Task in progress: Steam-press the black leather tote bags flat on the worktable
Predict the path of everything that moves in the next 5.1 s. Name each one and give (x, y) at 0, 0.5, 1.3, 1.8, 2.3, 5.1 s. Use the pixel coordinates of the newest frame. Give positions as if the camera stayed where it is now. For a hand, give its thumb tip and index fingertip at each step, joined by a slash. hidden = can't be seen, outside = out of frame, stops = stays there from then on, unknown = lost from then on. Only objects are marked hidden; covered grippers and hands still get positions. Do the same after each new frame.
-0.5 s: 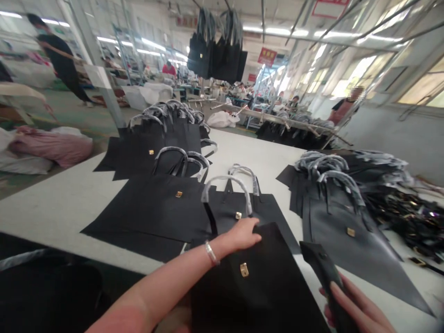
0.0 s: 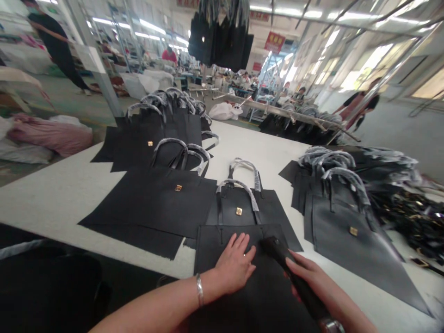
black handheld steam nozzle: (291, 272) (290, 252) (240, 257) (224, 242) (230, 226) (233, 257)
black leather tote panel with gold clasp: (246, 287) (246, 280) (231, 274) (228, 271) (219, 271) (159, 207)
left hand: (257, 268)/(256, 248) (256, 268)/(255, 249) (254, 281)/(255, 281) (253, 277)/(252, 280) (245, 266)/(246, 260) (204, 216)/(211, 205)
right hand: (284, 258)/(280, 251) (282, 237)/(283, 229) (233, 252)/(230, 243) (210, 233)/(208, 229) (217, 219)/(222, 209) (233, 265)/(234, 248)

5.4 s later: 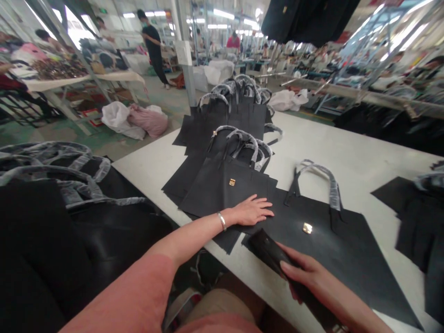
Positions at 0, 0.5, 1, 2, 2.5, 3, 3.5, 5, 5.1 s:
black handheld steam nozzle: (284, 268) (335, 293) outside outside outside (388, 298) (364, 290) (323, 256) (320, 249)
black leather tote panel with gold clasp: (323, 254) (327, 255) (326, 302) (321, 295) stops
left hand: (264, 219)/(271, 216) (308, 245)/(314, 225) (336, 313)/(339, 283) unknown
right hand: (278, 261)/(270, 244) (349, 310)/(333, 280) (421, 318)/(408, 319) outside/(441, 330) outside (387, 291)/(366, 273) (350, 268)/(339, 264) (310, 238)/(303, 237) (305, 229)/(300, 225)

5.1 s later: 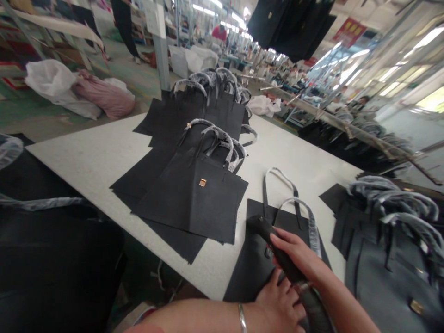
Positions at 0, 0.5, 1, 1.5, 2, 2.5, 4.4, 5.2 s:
black handheld steam nozzle: (282, 253) (327, 303) (312, 324) (304, 318) (305, 316) (306, 319) (318, 314) (299, 311)
black leather tote panel with gold clasp: (274, 291) (286, 316) (283, 319) (283, 321) (291, 330) (301, 332) hidden (309, 332)
left hand: (307, 329)/(307, 304) (270, 254)/(277, 251) (271, 243)/(268, 248) (273, 251)/(269, 252) (278, 228)/(277, 229) (270, 258)/(273, 254) unknown
right hand: (271, 235)/(266, 229) (329, 301)/(320, 286) outside/(311, 302) (311, 330)/(302, 297) outside/(304, 300) (319, 332)/(300, 296) (324, 313)/(306, 286) (312, 325)/(294, 291)

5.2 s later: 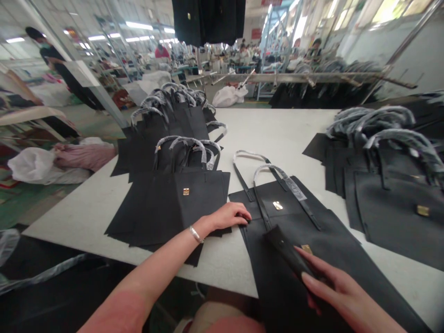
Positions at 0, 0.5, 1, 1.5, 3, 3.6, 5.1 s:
black handheld steam nozzle: (295, 264) (276, 259) (277, 259) (261, 241) (296, 226) (417, 244) outside
black leather tote panel with gold clasp: (312, 277) (313, 272) (306, 272) (291, 264) (295, 260) (301, 260) (291, 249)
left hand: (247, 222)/(251, 220) (248, 230)/(244, 231) (245, 231)/(247, 234) (257, 277)/(257, 271) (275, 254)/(272, 235) (268, 236)/(272, 235) (387, 285)/(369, 280)
right hand: (299, 269)/(293, 248) (277, 264)/(274, 245) (277, 259)/(274, 243) (248, 233)/(248, 230) (282, 214)/(277, 211) (383, 220)/(374, 215) outside

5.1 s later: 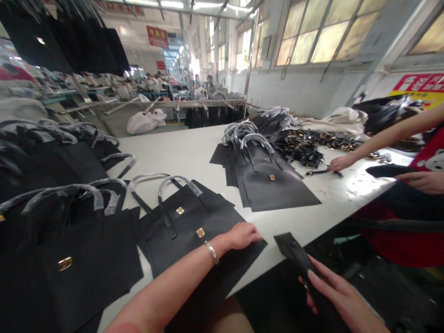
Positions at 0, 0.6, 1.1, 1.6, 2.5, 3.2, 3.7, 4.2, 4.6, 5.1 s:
black handheld steam nozzle: (305, 270) (290, 260) (295, 252) (277, 245) hidden hidden (251, 249) (240, 225) (240, 225) (246, 227)
black leather tote panel with gold clasp: (205, 254) (204, 257) (206, 257) (203, 262) (204, 249) (182, 228) (232, 257) (227, 256) stops
left hand: (260, 238)/(254, 242) (249, 242)/(249, 235) (249, 241)/(248, 235) (245, 247)/(246, 240) (203, 206)/(202, 201) (143, 240)/(149, 232) (231, 290)/(229, 266) (225, 293)/(226, 271) stops
right hand: (304, 267)/(301, 255) (281, 252)/(277, 244) (283, 242)/(283, 237) (274, 242)/(275, 233) unknown

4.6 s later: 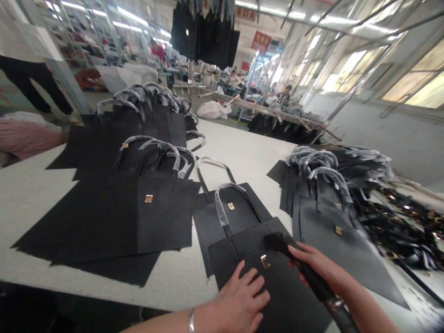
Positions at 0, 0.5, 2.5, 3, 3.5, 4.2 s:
black handheld steam nozzle: (300, 264) (308, 271) hidden hidden hidden (293, 273)
black leather tote panel with gold clasp: (271, 282) (271, 282) (233, 256) (144, 223) (137, 222) (137, 222)
black leather tote panel with gold clasp: (232, 217) (232, 217) (232, 217) (232, 217) (243, 273) (243, 293)
left hand: (266, 321)/(270, 297) (267, 325)/(268, 300) (211, 217)/(217, 204) (189, 202)/(190, 192) (240, 307)/(248, 271) (250, 293)/(255, 263)
right hand: (287, 245)/(286, 248) (295, 253)/(292, 250) unknown

